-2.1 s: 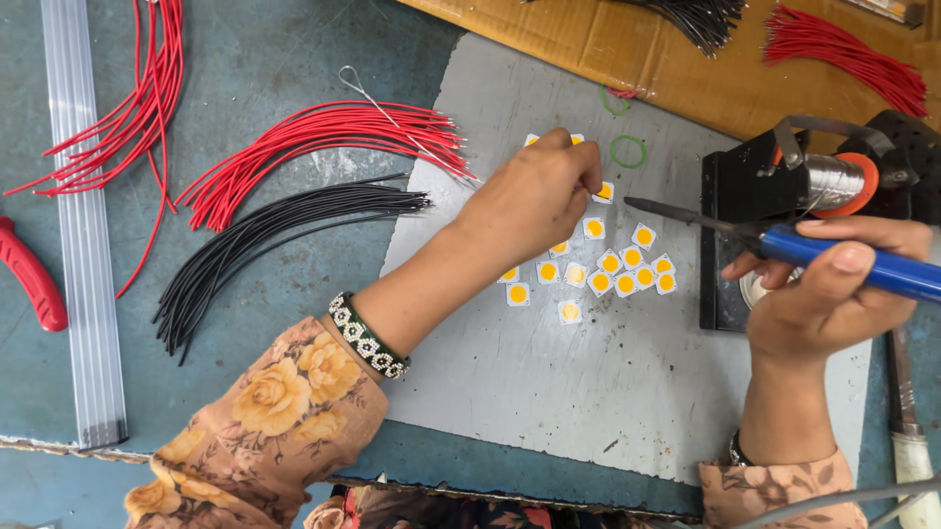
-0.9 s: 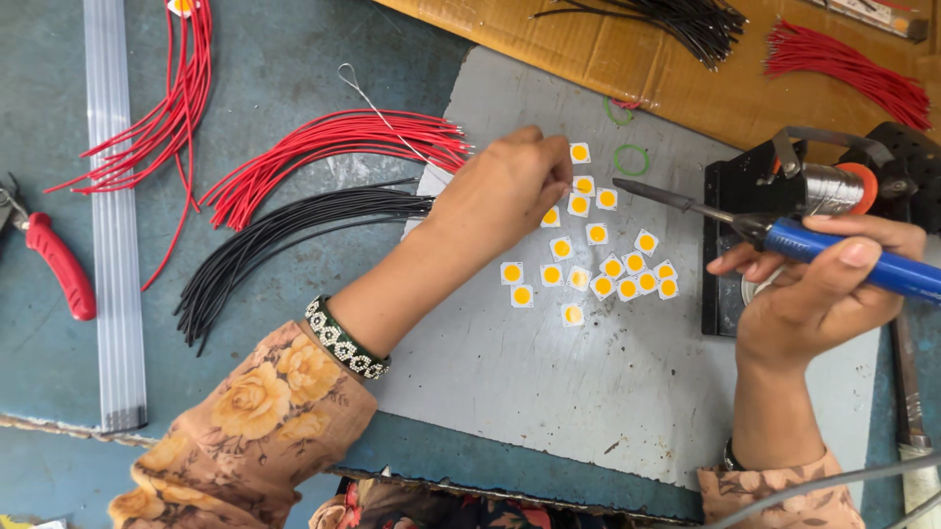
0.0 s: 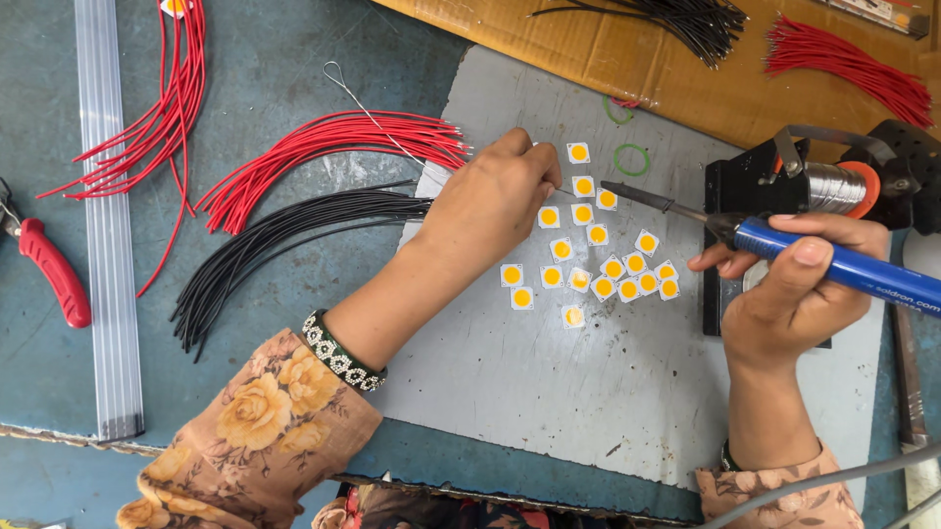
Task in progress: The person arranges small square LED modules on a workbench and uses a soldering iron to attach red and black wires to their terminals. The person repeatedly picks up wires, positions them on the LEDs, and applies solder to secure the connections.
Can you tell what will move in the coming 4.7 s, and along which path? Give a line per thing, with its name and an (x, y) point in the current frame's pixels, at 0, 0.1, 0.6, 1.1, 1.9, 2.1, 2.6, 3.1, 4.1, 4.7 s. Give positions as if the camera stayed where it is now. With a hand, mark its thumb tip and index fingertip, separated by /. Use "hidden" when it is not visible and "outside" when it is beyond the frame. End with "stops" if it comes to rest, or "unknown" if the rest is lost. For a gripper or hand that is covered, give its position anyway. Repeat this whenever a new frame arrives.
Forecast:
blue soldering iron: (765, 240) (756, 242) (733, 248) (751, 255) (748, 265) (745, 266) (757, 264) (727, 259) (750, 263) (765, 262)
thin silver solder wire: (403, 148) (406, 151) (413, 154) (414, 153) (430, 161) (428, 162) (416, 163) (417, 161) (428, 161) (413, 161)
left hand: (547, 186)/(546, 182) (548, 190)/(548, 184) (550, 197)/(547, 188) (555, 195)/(553, 188) (575, 215)/(568, 205) (574, 216)/(568, 206) (548, 195)/(559, 190) (543, 202)/(553, 198) (564, 214)/(575, 196) (552, 194)/(554, 177)
right hand: (810, 245)/(788, 236) (803, 248)/(781, 238) (770, 260)/(751, 242) (794, 275)/(779, 251) (797, 276)/(775, 252) (792, 278)/(771, 253) (805, 282)/(787, 255) (762, 276)/(751, 248) (803, 267)/(775, 254) (826, 275)/(796, 254)

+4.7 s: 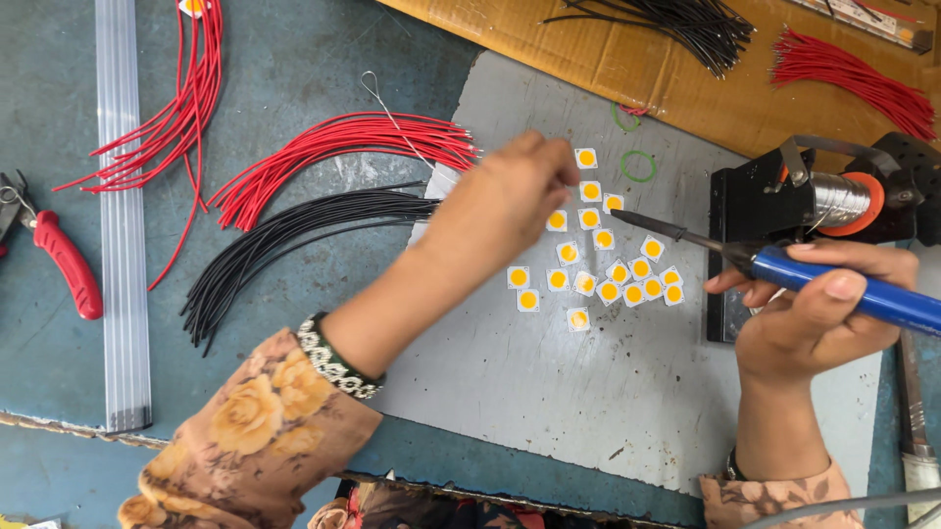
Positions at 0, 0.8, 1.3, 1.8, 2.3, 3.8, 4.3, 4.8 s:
blue soldering iron: (779, 267) (710, 262) (719, 253) (735, 277) (716, 277) (766, 269) (761, 226) (738, 215)
thin silver solder wire: (426, 162) (413, 168) (401, 168) (420, 170) (419, 172) (412, 160) (425, 142) (425, 141)
left hand: (564, 196)/(566, 179) (527, 209)/(523, 203) (536, 210)/(530, 201) (546, 230)/(538, 220) (544, 230)/(537, 220) (530, 200)/(527, 189) (570, 172)/(565, 163) (557, 183)/(551, 177)
right hand: (842, 281)/(810, 259) (742, 278)/(728, 257) (768, 276)/(743, 248) (791, 300)/(757, 269) (763, 296)/(735, 268) (833, 300)/(787, 268) (807, 233)/(778, 223) (784, 213)/(751, 209)

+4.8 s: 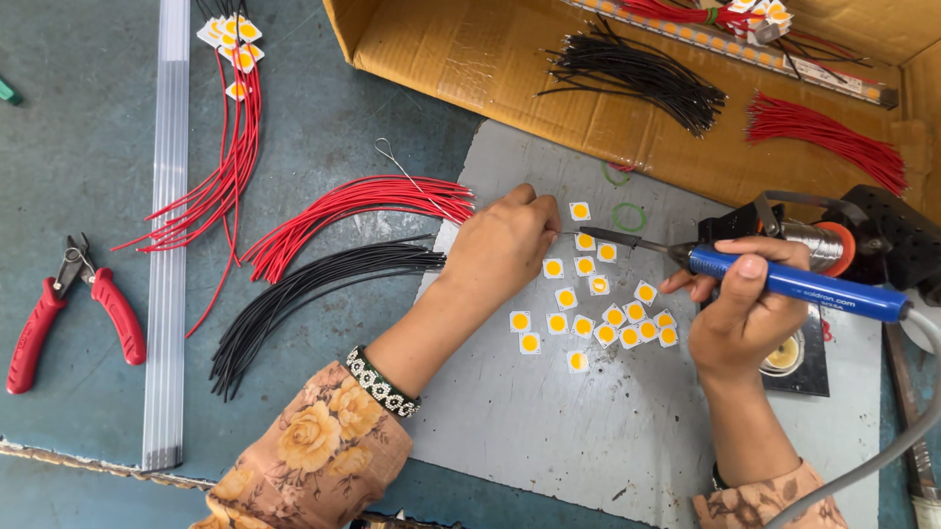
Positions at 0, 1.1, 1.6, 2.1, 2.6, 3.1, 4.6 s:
blue soldering iron: (715, 263) (728, 285) (715, 287) (750, 278) (722, 221) (692, 227) (687, 234)
thin silver solder wire: (432, 200) (447, 209) (448, 210) (434, 208) (427, 200) stops
left hand: (552, 235)/(547, 229) (565, 250)/(562, 243) (567, 250)/(561, 242) (559, 224)/(558, 214) (546, 210)/(543, 202) stops
right hand: (752, 262)/(727, 257) (767, 285)/(743, 279) (744, 288)/(729, 278) (797, 282)/(770, 270) (757, 211)/(732, 214) (718, 216)/(702, 220) (709, 228)/(699, 227)

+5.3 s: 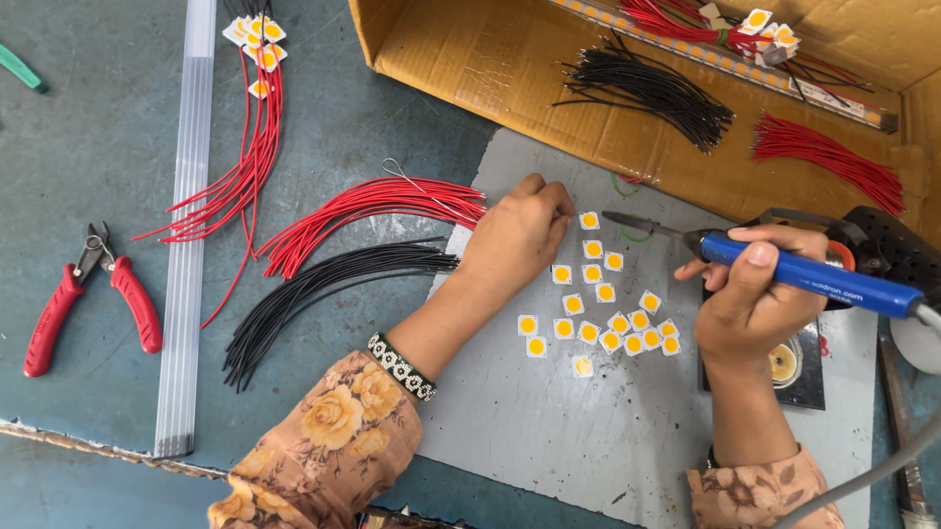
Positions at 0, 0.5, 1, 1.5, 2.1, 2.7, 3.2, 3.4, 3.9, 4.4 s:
blue soldering iron: (726, 251) (710, 251) (705, 253) (710, 246) (696, 247) (703, 250) (691, 249) (688, 247) (724, 253) (709, 256)
right hand: (759, 245)/(739, 243) (739, 241)/(723, 244) (729, 242)/(715, 245) (743, 242)/(723, 242) (717, 243)/(705, 240) (726, 247)/(713, 242) (714, 243)/(702, 242) (711, 241)/(700, 241) (759, 249)/(736, 245) (737, 247)/(720, 248)

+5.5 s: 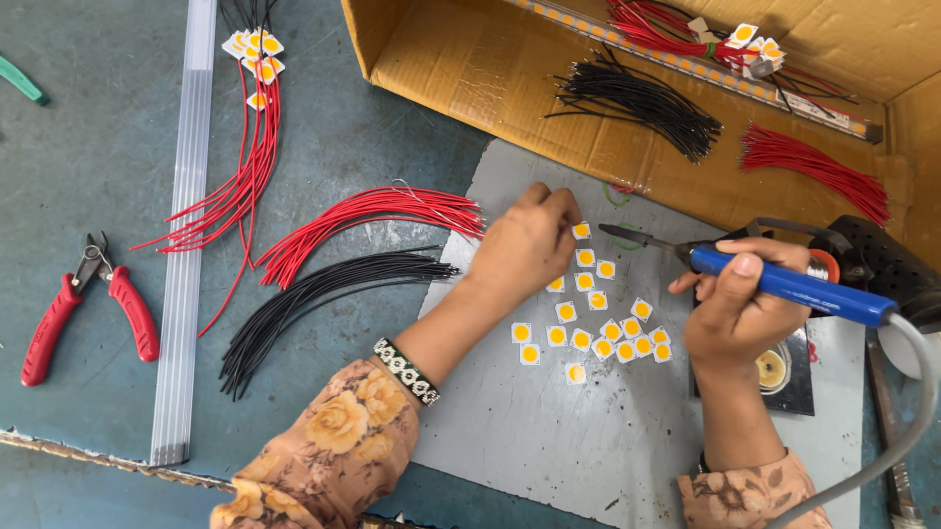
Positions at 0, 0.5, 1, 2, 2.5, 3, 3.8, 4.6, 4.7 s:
blue soldering iron: (716, 262) (683, 257) (678, 258) (696, 259) (656, 266) (650, 266) (684, 264) (673, 262) (672, 262)
thin silver solder wire: (447, 220) (431, 215) (427, 210) (423, 210) (423, 210) (424, 211) (432, 207) stops
left hand: (564, 231)/(566, 221) (530, 220)/(539, 216) (524, 219)/(541, 207) (524, 210)/(531, 193) (505, 224)/(522, 195) (504, 227)/(523, 197) (537, 208)/(538, 191) stops
right hand: (744, 258)/(726, 253) (709, 253)/(693, 251) (701, 253)/(686, 249) (725, 260)/(705, 252) (675, 266)/(669, 254) (667, 268)/(661, 253) (707, 267)/(695, 256) (692, 260)/(684, 249) (694, 261)/(684, 251)

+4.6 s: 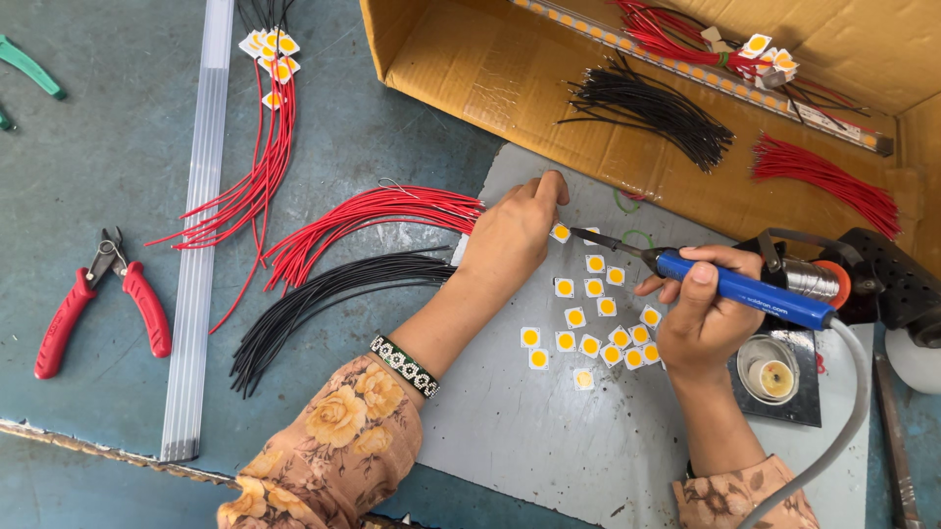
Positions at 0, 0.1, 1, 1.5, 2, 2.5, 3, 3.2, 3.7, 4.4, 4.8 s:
blue soldering iron: (681, 269) (680, 269) (936, 442) (927, 527) outside outside outside (886, 528) (860, 486) (834, 463) (859, 490)
thin silver solder wire: (445, 212) (446, 211) (459, 204) (466, 208) stops
bundle of long black wires: (325, 282) (325, 282) (325, 282) (325, 282) (325, 282) (325, 282) (325, 282) (325, 282) (333, 266) (317, 287) (335, 300)
left hand: (539, 216)/(553, 197) (542, 215)/(554, 197) (585, 217)/(593, 186) (632, 388)/(655, 377) (631, 400)/(665, 388) (411, 315)/(407, 275) (525, 349)/(539, 321) (507, 304)/(507, 274) (452, 270)/(445, 251) (492, 267)/(487, 256) (449, 217)/(448, 200)
right hand: (700, 267)/(692, 256) (702, 268)/(692, 258) outside/(936, 436) outside/(926, 515) outside outside outside outside/(884, 525) (882, 528)/(837, 482) (863, 516)/(823, 471) (871, 527)/(829, 477)

